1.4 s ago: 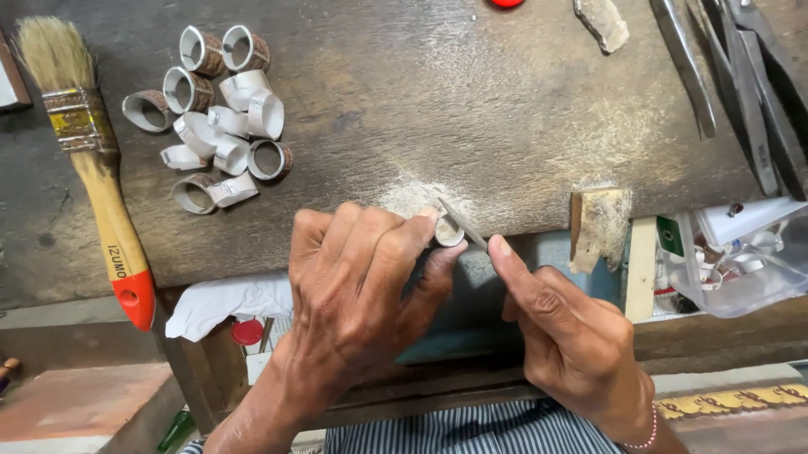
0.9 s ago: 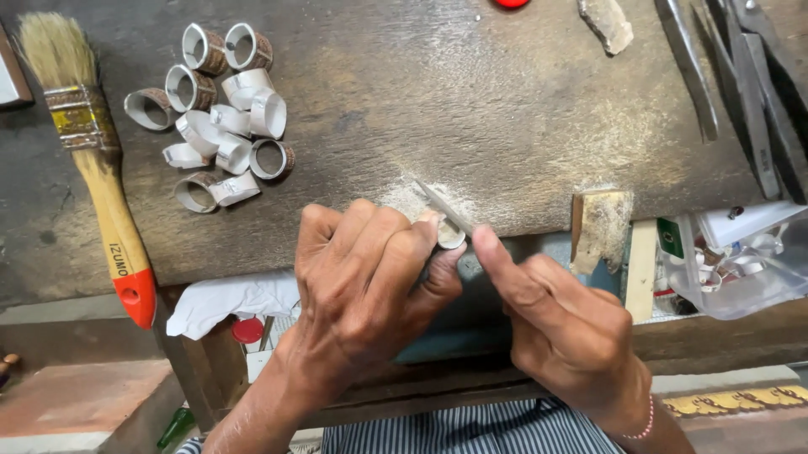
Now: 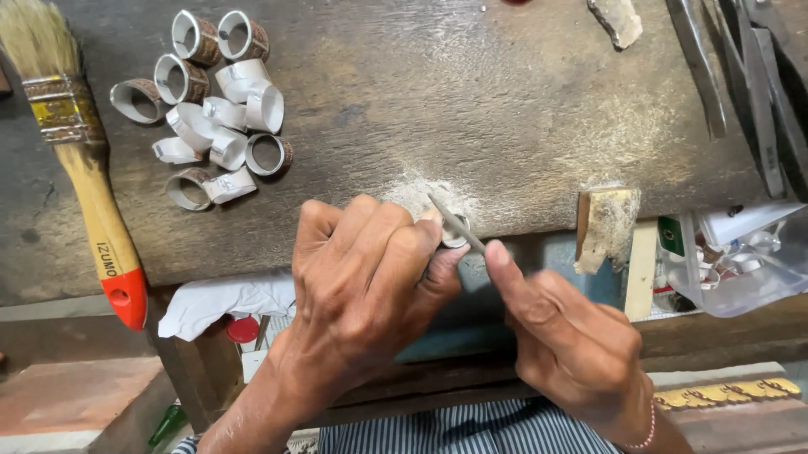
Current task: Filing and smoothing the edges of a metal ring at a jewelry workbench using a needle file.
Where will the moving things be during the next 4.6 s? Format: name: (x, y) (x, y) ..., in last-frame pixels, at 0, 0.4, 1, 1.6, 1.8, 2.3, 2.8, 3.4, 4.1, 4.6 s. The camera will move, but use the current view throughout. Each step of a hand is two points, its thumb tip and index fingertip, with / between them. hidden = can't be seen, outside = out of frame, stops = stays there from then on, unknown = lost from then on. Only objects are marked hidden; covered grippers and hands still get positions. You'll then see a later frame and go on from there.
metal needle file: (457, 223) (469, 241) (436, 199) (456, 209) (457, 232) (442, 192) (494, 228) (473, 214) (459, 210) (439, 196)
left hand: (453, 247)/(432, 241) (452, 248)/(431, 239) (451, 243)/(431, 237) (451, 245)/(428, 248) (454, 249)/(432, 242) (455, 238)/(430, 248) (473, 249)/(441, 235) (468, 242)/(441, 226) (462, 238)/(438, 237) (465, 241)/(440, 238)
right hand: (512, 286)/(500, 254) (523, 306)/(512, 268) (503, 261)/(484, 227) (526, 285)/(506, 245) (513, 297)/(500, 261) (507, 266)/(488, 218) (551, 297)/(533, 260) (539, 284)/(516, 245) (512, 280)/(499, 240) (505, 264)/(485, 226)

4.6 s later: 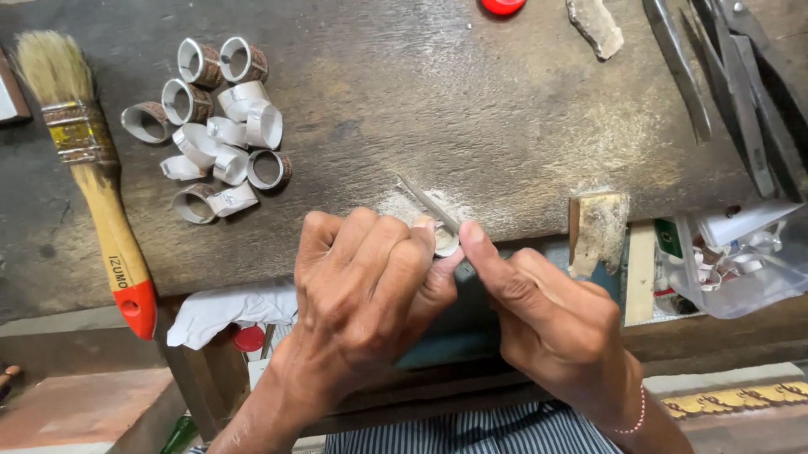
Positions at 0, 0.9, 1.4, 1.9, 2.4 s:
metal needle file: (429, 206) (474, 241) (463, 211) (438, 207) (443, 211)
right hand: (495, 270)/(473, 234) (534, 308)/(520, 272) (527, 284)/(513, 245) (507, 280)/(489, 238) (509, 287)/(497, 241)

